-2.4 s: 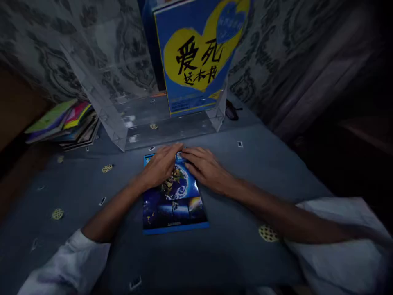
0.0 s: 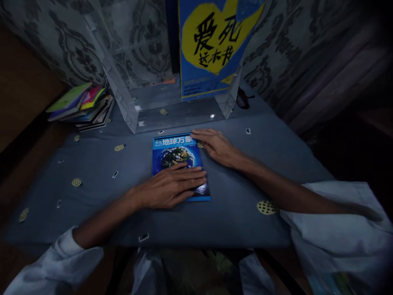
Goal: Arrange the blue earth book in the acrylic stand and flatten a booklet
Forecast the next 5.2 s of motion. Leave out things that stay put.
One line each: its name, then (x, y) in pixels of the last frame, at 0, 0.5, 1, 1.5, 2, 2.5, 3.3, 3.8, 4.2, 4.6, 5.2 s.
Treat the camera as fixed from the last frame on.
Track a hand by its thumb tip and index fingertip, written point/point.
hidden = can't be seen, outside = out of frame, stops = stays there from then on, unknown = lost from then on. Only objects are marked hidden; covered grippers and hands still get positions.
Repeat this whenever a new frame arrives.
blue earth book: (179, 166) (179, 166) (179, 166) (179, 166) (179, 166) (179, 166) (179, 166) (179, 166) (177, 165) (172, 166) (182, 183)
left hand: (193, 193)/(210, 182) (159, 148)/(167, 140) (147, 146)/(156, 132) (147, 148)/(157, 135) (149, 147)/(157, 136) (156, 151)/(161, 141) (199, 156)/(202, 143) (177, 153)/(180, 140) (162, 147)/(162, 139) (155, 141)/(153, 143) (166, 230)/(181, 206)
right hand: (202, 143)/(186, 137) (201, 143)/(186, 137) (168, 152)/(160, 148) (156, 184)/(145, 180) (161, 207)/(146, 202) (157, 209)/(145, 201) (157, 210)/(149, 205) (170, 206)/(159, 195) (188, 177)/(183, 161) (186, 178)/(189, 152) (202, 161)/(190, 160)

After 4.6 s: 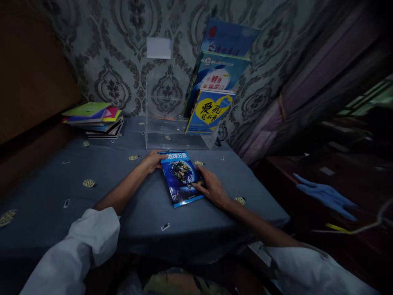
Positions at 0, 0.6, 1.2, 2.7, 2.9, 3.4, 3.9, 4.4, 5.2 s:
blue earth book: (182, 175) (193, 185) stops
left hand: (175, 154)/(169, 156) (190, 214)/(199, 197) (174, 180)/(176, 171) (197, 172)/(201, 167) (197, 173)/(201, 168) (200, 176)/(205, 172) (201, 180)/(208, 178) stops
right hand: (193, 184)/(195, 166) (203, 173)/(195, 172) (176, 177)/(165, 168) (202, 160)/(193, 156) (203, 160)/(193, 157) (201, 161)/(192, 159) (202, 162)/(192, 161) (200, 163)/(191, 162) (201, 167)/(192, 161)

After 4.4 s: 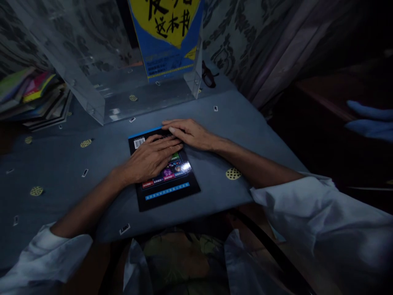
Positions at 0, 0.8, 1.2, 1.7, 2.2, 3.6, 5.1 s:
blue earth book: (162, 166) (162, 166) (162, 166) (162, 166) (162, 161) (155, 141) (153, 141)
left hand: (171, 157)/(184, 148) (172, 157)/(182, 148) (171, 157)/(182, 147) (178, 165)/(186, 154) (190, 196)/(189, 156) (181, 161)/(187, 152) (136, 194)/(147, 175)
right hand: (168, 129)/(158, 130) (169, 136)/(161, 128) (174, 138)/(165, 131) (180, 143)/(168, 139) (181, 145)/(168, 139) (182, 143)/(169, 139) (181, 175)/(165, 166)

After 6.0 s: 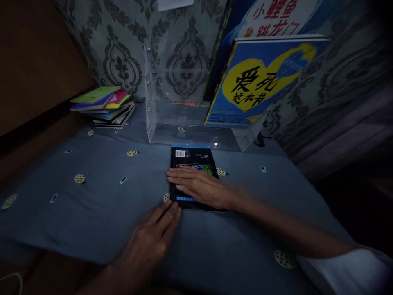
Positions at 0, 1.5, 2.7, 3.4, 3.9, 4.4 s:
blue earth book: (196, 176) (195, 177) (201, 249) (207, 271) (213, 194) (212, 171)
left hand: (166, 225)/(181, 211) (177, 156)/(180, 147) (178, 205)/(189, 192) (175, 224)/(189, 210) (168, 180)/(173, 168) (182, 163)/(184, 150)
right hand: (175, 187)/(164, 181) (202, 157)/(194, 151) (222, 266)/(214, 207) (233, 277)/(216, 249) (244, 210)/(234, 215) (230, 174)/(230, 177)

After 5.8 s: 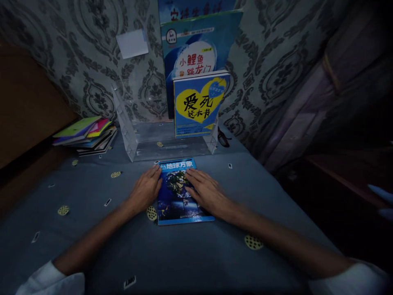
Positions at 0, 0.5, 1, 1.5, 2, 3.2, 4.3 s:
left hand: (160, 179)/(163, 169) (163, 174)/(165, 166) (168, 174)/(170, 165) (169, 174)/(170, 165) (173, 174)/(174, 165) (187, 169)/(195, 161) (193, 179)/(200, 172)
right hand: (186, 186)/(181, 175) (186, 187)/(180, 175) (174, 175)/(169, 166) (175, 172)/(172, 164) (186, 169)/(183, 162) (192, 177)/(185, 169) (201, 191)/(189, 180)

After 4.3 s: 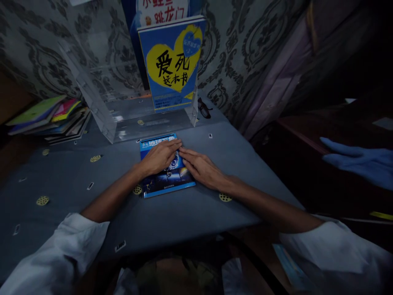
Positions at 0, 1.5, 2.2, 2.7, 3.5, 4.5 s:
left hand: (175, 152)/(183, 145) (183, 185)/(194, 174) (180, 204)/(192, 185) (167, 215)/(177, 195) (148, 216)/(154, 204) (145, 155)/(148, 150)
right hand: (182, 161)/(172, 153) (199, 200)/(183, 187) (202, 207)/(185, 192) (186, 209)/(169, 199) (143, 205)/(131, 197) (145, 148)/(139, 144)

